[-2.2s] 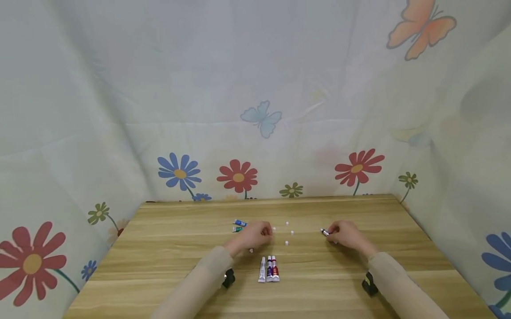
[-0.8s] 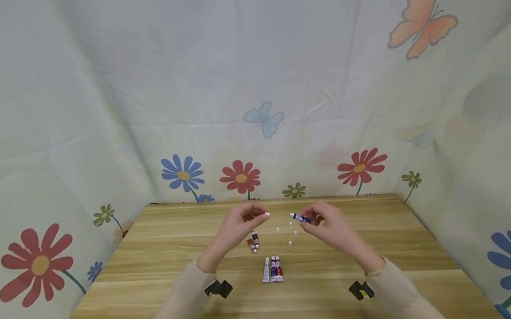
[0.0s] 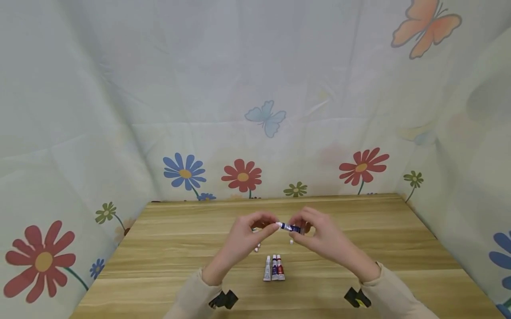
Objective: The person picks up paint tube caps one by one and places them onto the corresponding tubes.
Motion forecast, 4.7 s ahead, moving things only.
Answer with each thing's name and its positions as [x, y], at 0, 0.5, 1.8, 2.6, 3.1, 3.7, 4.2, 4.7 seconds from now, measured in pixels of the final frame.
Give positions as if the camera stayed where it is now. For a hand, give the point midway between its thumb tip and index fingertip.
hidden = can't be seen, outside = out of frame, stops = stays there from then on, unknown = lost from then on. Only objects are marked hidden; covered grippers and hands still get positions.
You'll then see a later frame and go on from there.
dark blue paint tube: [291, 228] [287, 232] [287, 241] [284, 240] [284, 239] [282, 240] [276, 232] [277, 233]
small white cap: [279, 225] [277, 228] [279, 238] [275, 236] [271, 233] [272, 235] [263, 226] [263, 228]
left hand: [273, 223] [272, 226] [273, 237] [271, 235] [268, 232] [268, 233] [260, 226] [260, 226]
right hand: [284, 230] [281, 233] [283, 238] [277, 238] [279, 241] [279, 240] [281, 233] [283, 233]

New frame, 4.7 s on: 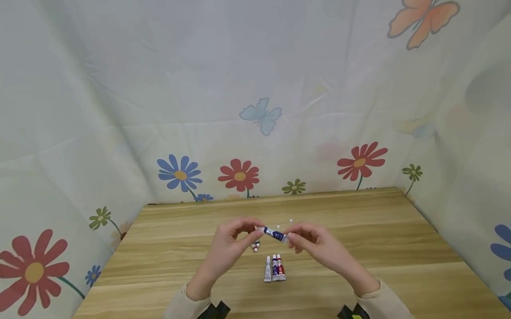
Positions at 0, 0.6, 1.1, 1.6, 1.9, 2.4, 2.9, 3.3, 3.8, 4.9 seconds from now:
right hand: [282, 234] [279, 240] [275, 238] [281, 239] [285, 239] [277, 235] [276, 240] [277, 241] [278, 246] [276, 247]

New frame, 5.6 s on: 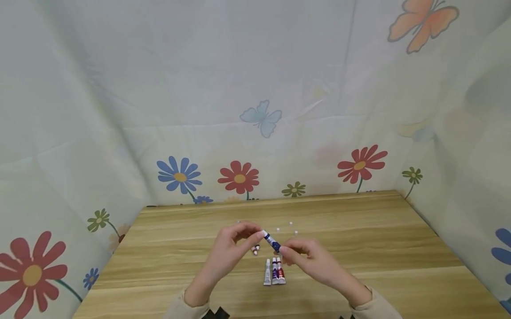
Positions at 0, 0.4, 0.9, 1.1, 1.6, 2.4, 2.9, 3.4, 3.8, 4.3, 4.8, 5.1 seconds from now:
dark blue paint tube: [273, 243] [273, 243] [278, 241] [282, 239] [289, 246] [291, 264] [290, 269] stops
small white cap: [264, 233] [265, 232] [273, 230] [279, 228] [287, 233] [291, 251] [289, 255] [288, 256] stops
left hand: [259, 231] [261, 229] [266, 226] [272, 225] [281, 230] [285, 247] [284, 251] [283, 251] [281, 251] [281, 251] [276, 239] [267, 234]
right hand: [275, 251] [274, 250] [276, 242] [279, 238] [284, 243] [287, 261] [285, 266] [284, 266] [283, 264] [283, 263] [292, 249] [296, 246]

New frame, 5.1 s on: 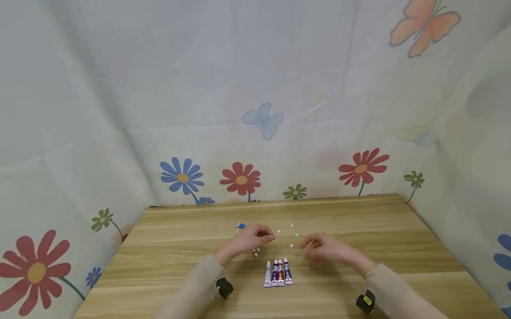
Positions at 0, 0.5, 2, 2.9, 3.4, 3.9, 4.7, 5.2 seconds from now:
reddish-brown paint tube: [255, 253] [255, 253] [256, 252] [249, 257] [249, 258] [251, 249] [261, 221] [268, 224]
small white cap: [291, 245] [291, 245] [291, 245] [292, 245] [292, 245] [295, 233] [297, 213] [287, 216]
left hand: [268, 235] [244, 230] [248, 249] [240, 255] [239, 255] [243, 247] [253, 222] [259, 224]
right hand: [297, 247] [300, 242] [284, 243] [282, 245] [286, 245] [289, 231] [291, 211] [282, 215]

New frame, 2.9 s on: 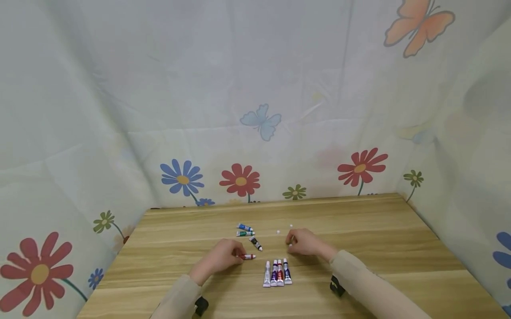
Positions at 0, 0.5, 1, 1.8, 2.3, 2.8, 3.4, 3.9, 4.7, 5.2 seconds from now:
reddish-brown paint tube: [247, 257] [246, 257] [248, 248] [256, 220] [262, 222] [267, 226] [265, 231] [264, 235] stops
small white cap: [291, 245] [291, 245] [294, 233] [295, 213] [285, 216] [282, 220] [281, 226] [280, 231] stops
left hand: [240, 256] [239, 255] [243, 247] [251, 222] [257, 224] [260, 228] [261, 230] [261, 235] stops
right hand: [282, 245] [285, 245] [288, 231] [289, 211] [280, 215] [277, 218] [277, 223] [277, 228] [277, 233] [277, 233]

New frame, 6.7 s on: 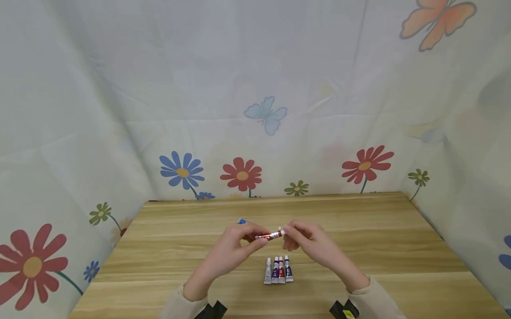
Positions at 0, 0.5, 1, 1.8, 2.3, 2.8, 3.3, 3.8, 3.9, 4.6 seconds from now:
reddish-brown paint tube: [268, 237] [269, 234] [270, 236] [267, 234] [271, 239] [268, 239] [262, 243] [258, 255] [258, 257] [261, 264]
small white cap: [283, 233] [283, 232] [283, 234] [281, 230] [283, 236] [275, 233] [266, 235] [261, 247] [261, 248] [263, 254]
left hand: [264, 236] [263, 234] [265, 236] [261, 234] [265, 240] [261, 241] [256, 247] [251, 263] [251, 265] [253, 269]
right hand: [279, 232] [278, 229] [279, 234] [276, 234] [279, 239] [271, 233] [262, 233] [257, 243] [257, 244] [259, 249]

